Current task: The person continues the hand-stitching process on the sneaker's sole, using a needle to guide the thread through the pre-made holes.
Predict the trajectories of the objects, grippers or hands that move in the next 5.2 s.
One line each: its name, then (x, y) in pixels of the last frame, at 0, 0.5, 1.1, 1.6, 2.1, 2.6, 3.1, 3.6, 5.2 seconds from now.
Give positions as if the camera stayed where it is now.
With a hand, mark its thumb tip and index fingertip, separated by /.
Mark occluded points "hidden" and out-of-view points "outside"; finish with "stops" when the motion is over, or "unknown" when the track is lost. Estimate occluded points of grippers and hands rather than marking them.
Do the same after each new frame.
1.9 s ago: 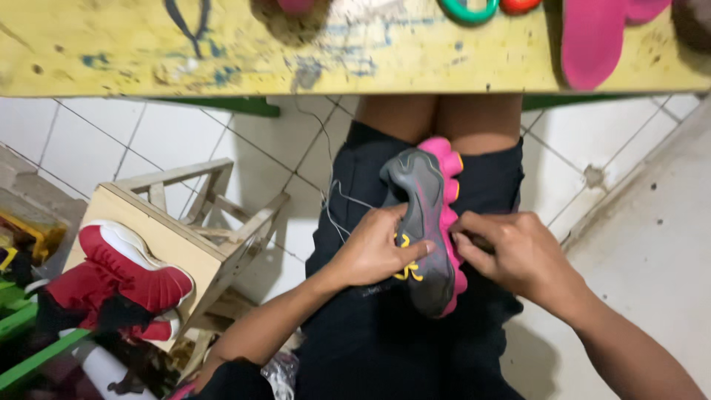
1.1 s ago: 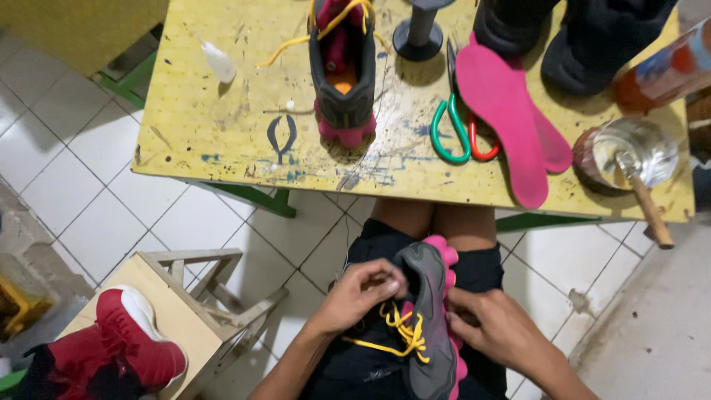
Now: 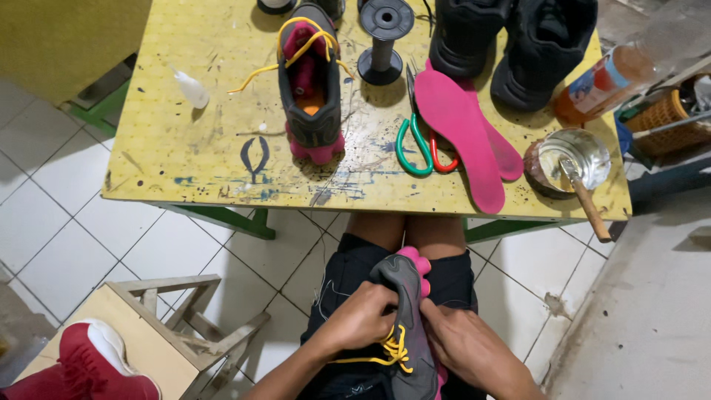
pink thread: hidden hidden hidden hidden hidden (454, 301) (454, 301) (454, 301) (467, 339)
left hand: (402, 311)/(396, 322) (396, 319)/(401, 325) (386, 310)/(389, 316) (386, 309)/(382, 313) (385, 289)/(384, 298) (397, 310)/(394, 320) (398, 309)/(399, 317) (393, 309)/(381, 314) (398, 307)/(381, 319)
right hand: (431, 333)/(428, 322) (432, 333)/(429, 320) (429, 325)/(421, 310) (422, 320)/(426, 313) (443, 331)/(435, 322) (428, 323)/(437, 320) (438, 320)/(460, 332) (446, 328)/(441, 332) (623, 363)/(609, 362)

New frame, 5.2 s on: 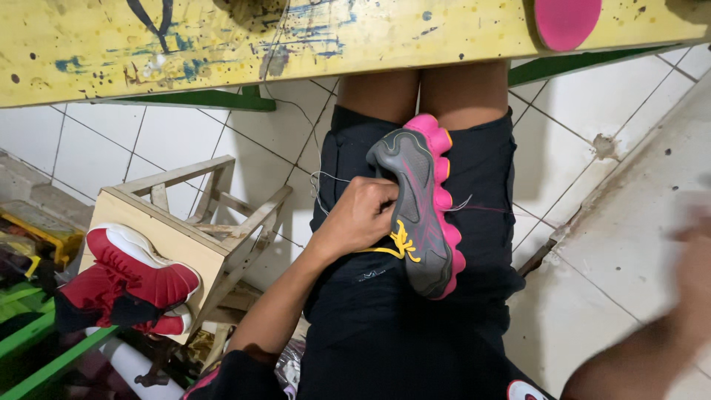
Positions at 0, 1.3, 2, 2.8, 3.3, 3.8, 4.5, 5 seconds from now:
gray sneaker with pink sole and yellow laces: (422, 207) (422, 203) (425, 203) (412, 205) (413, 206) (413, 204) (407, 204) (416, 207)
stitching awl with dark handle: hidden hidden (510, 212) (468, 237) (467, 236) (465, 232) (446, 218) (459, 214)
pink thread: (494, 210) (513, 156) (512, 163) (478, 179) stops
light gray thread: (319, 182) (324, 180) (328, 182) (323, 187) (323, 187) (323, 187) (323, 187) (314, 159)
left hand: (407, 202)/(386, 217) (405, 214)/(381, 217) (408, 204)/(425, 206) (405, 233)/(402, 228) (407, 228)/(405, 225) (407, 228)/(404, 223) (403, 227)/(395, 229) (383, 184)/(387, 196)
right hand: (697, 233)/(676, 231) (424, 243)/(452, 233) (474, 221)/(481, 199) (449, 234)/(439, 222) (446, 229)/(432, 224) (445, 224)/(435, 222) (431, 228)/(441, 217) (448, 219)/(452, 218)

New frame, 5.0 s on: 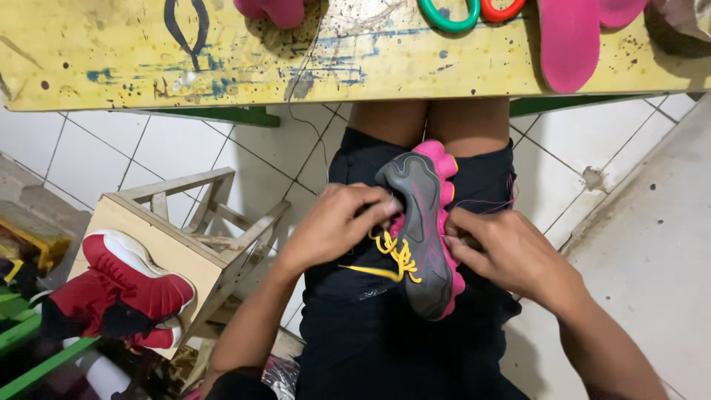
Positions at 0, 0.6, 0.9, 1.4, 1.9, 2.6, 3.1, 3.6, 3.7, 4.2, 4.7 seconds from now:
stitching awl with dark handle: (464, 239) hidden hidden hidden (470, 254) hidden hidden hidden hidden hidden hidden
pink thread: (489, 202) (489, 202) (489, 202) (489, 202) (489, 202) (494, 204) (507, 199) (495, 224) (493, 228) (502, 225) hidden
light gray thread: (327, 178) (330, 201) (332, 201) (331, 203) (334, 204) (334, 205) (334, 204) (336, 203) (335, 200) (354, 231) (335, 201)
left hand: (397, 206)/(398, 218) (405, 214)/(410, 222) (413, 231)/(410, 245) (409, 239)/(421, 241) (406, 223)/(410, 228) (410, 224)/(403, 234) (410, 223)/(396, 240) (410, 221)/(398, 242) (408, 220)/(396, 241) (327, 185)/(339, 201) (413, 239)/(395, 239)
right hand: (454, 243)/(458, 242) (458, 255)/(451, 244) (457, 243)/(459, 246) (454, 240)/(477, 254) (486, 255)/(480, 267) (459, 239)/(455, 232) (475, 245)/(467, 244) unknown

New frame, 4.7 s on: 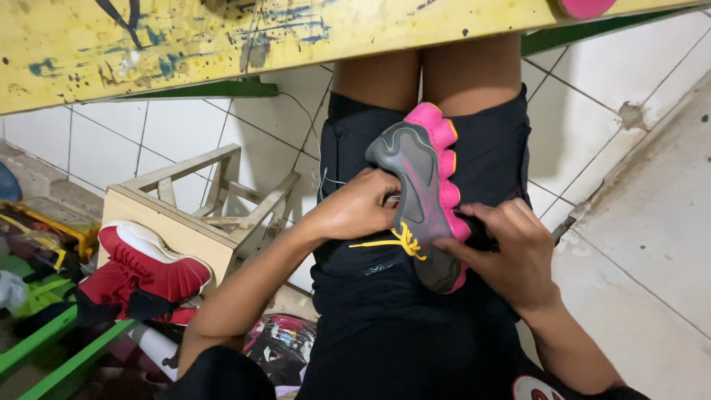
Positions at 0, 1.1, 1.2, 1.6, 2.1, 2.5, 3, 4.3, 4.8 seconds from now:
gray sneaker with pink sole and yellow laces: (425, 198) (376, 168) (375, 160) (375, 159) (374, 158) (372, 155) (373, 155) (380, 156) (386, 156)
stitching awl with dark handle: hidden hidden hidden (529, 177) (462, 202) (460, 197) (460, 196) (436, 181) (446, 177)
light gray thread: (323, 180) (302, 123) (310, 173) (310, 176) (310, 176) (310, 176) (310, 176) (310, 176) (333, 220)
left hand: (411, 213)/(392, 215) (368, 210)/(390, 201) (369, 213)/(382, 195) (383, 186)/(391, 196) (392, 181)/(379, 208) (390, 177)/(375, 208) (390, 177)/(374, 209) (390, 183)/(383, 195) (332, 181)/(335, 183)
right hand: (439, 243)/(463, 207) (406, 218)/(428, 201) (401, 209)/(419, 191) (556, 118)/(580, 116) (433, 191)/(420, 185) (430, 185)/(414, 179) (434, 183)/(415, 177) (422, 178)/(437, 179) (433, 180)/(437, 176)

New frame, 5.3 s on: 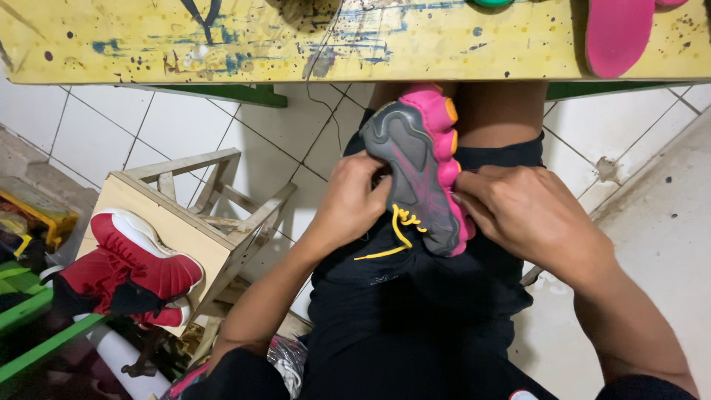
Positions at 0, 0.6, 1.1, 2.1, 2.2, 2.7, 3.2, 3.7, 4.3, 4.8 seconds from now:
gray sneaker with pink sole and yellow laces: (420, 171) (428, 175) (433, 175) (422, 180) (418, 181) (400, 204) (408, 196) (415, 189) (415, 189) (403, 198)
light gray thread: (337, 139) (338, 181) (341, 182) (339, 186) (338, 186) (333, 194) (336, 192) (336, 190) (336, 190) (335, 184)
left hand: (392, 177)/(398, 175) (421, 194)/(420, 202) (425, 193)/(412, 209) (404, 203)/(399, 207) (405, 206)/(400, 212) (409, 232)/(400, 245) (403, 228)/(391, 242) (404, 217)/(398, 232) (397, 220)/(392, 231) (394, 219)/(387, 226)
right hand: (462, 198)/(474, 198) (471, 204)/(472, 196) (475, 208)/(476, 205) (480, 225)/(481, 215) (476, 236)/(475, 218) (464, 237)/(448, 222) (462, 232)/(458, 219) (472, 225)/(464, 216) (476, 212)/(475, 213) (501, 218)/(495, 227)

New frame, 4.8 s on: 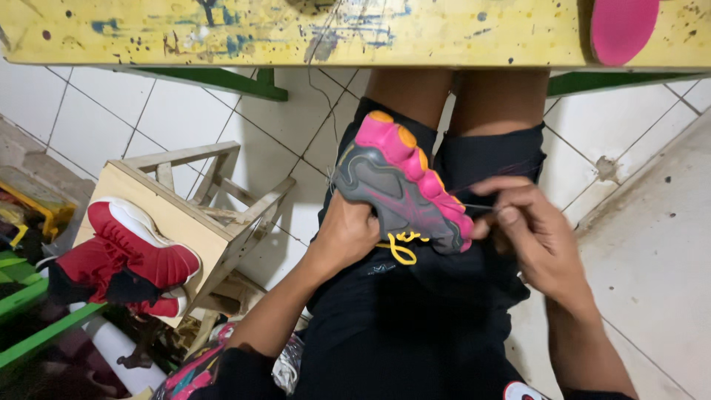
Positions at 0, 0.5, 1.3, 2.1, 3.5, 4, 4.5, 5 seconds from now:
gray sneaker with pink sole and yellow laces: (402, 187) (398, 184) (402, 180) (402, 177) (400, 173) stops
stitching awl with dark handle: (489, 209) (532, 270) hidden hidden hidden hidden hidden hidden
pink thread: (489, 180) (489, 180) (511, 168) (508, 189) (516, 171) (529, 162) (530, 164) (521, 168)
light gray thread: (333, 174) (328, 174) (328, 177) (331, 172) (357, 215) (341, 126) (346, 123) (339, 156)
left hand: (393, 208)/(386, 215) (394, 199)/(392, 201) (393, 195)/(392, 199) (387, 195)/(382, 206) (339, 178)/(354, 183) (401, 204)/(416, 186) (408, 196)/(425, 187) (398, 191)/(408, 196)
right hand: (500, 206)/(494, 216) (499, 247)/(483, 167) (454, 190)/(455, 199) (583, 189)/(579, 159) (431, 221)/(475, 233) (436, 222)/(469, 210) (441, 213)/(479, 222) (433, 212)/(469, 224)

